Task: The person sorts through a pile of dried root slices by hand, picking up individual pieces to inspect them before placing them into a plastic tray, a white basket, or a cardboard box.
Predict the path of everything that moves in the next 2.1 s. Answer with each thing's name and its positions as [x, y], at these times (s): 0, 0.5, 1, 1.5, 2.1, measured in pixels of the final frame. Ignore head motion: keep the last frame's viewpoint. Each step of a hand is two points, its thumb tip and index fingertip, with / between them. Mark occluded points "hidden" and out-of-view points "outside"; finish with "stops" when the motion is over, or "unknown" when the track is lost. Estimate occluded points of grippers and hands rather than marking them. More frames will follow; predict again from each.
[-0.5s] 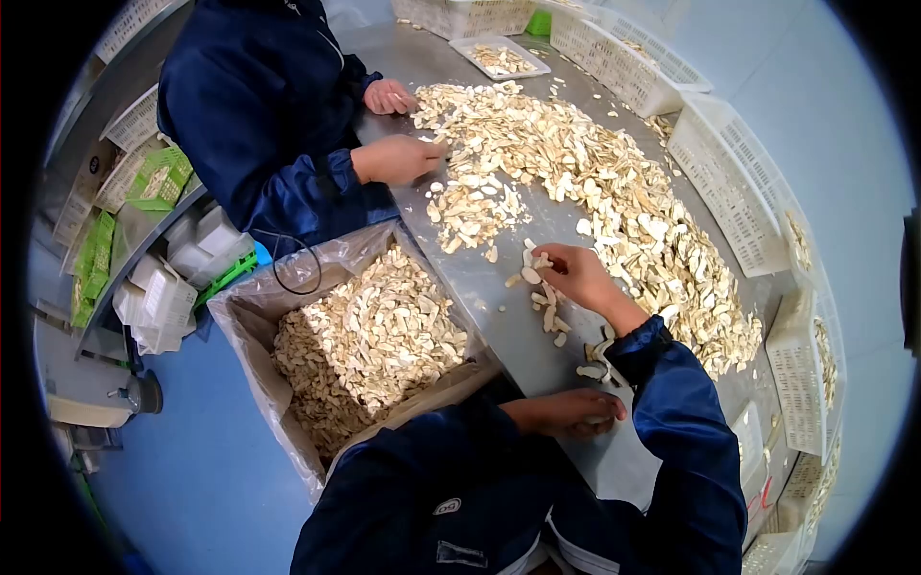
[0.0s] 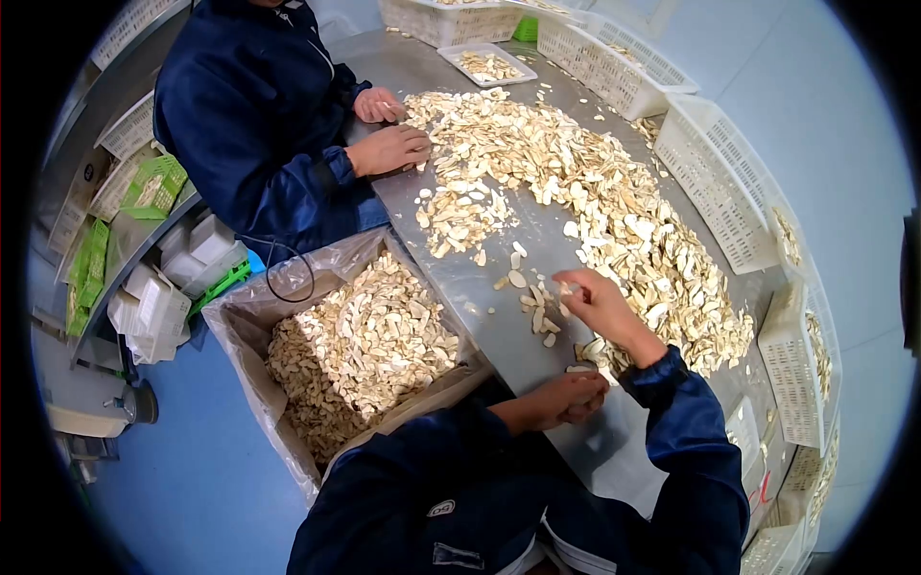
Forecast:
handful of dried root slices: [581, 404] [583, 387] [582, 390] [557, 370] [544, 354]
pale dried root slice: [566, 289] [643, 333] hidden hidden hidden
left hand: [601, 382]/[604, 392] [595, 371]/[599, 378] [597, 372]/[599, 380] [568, 347]/[575, 356] [548, 332]/[561, 338]
right hand: [565, 298]/[560, 281] [650, 322]/[645, 324] [630, 254]/[626, 252] [540, 283]/[546, 283] [567, 228]/[562, 225]

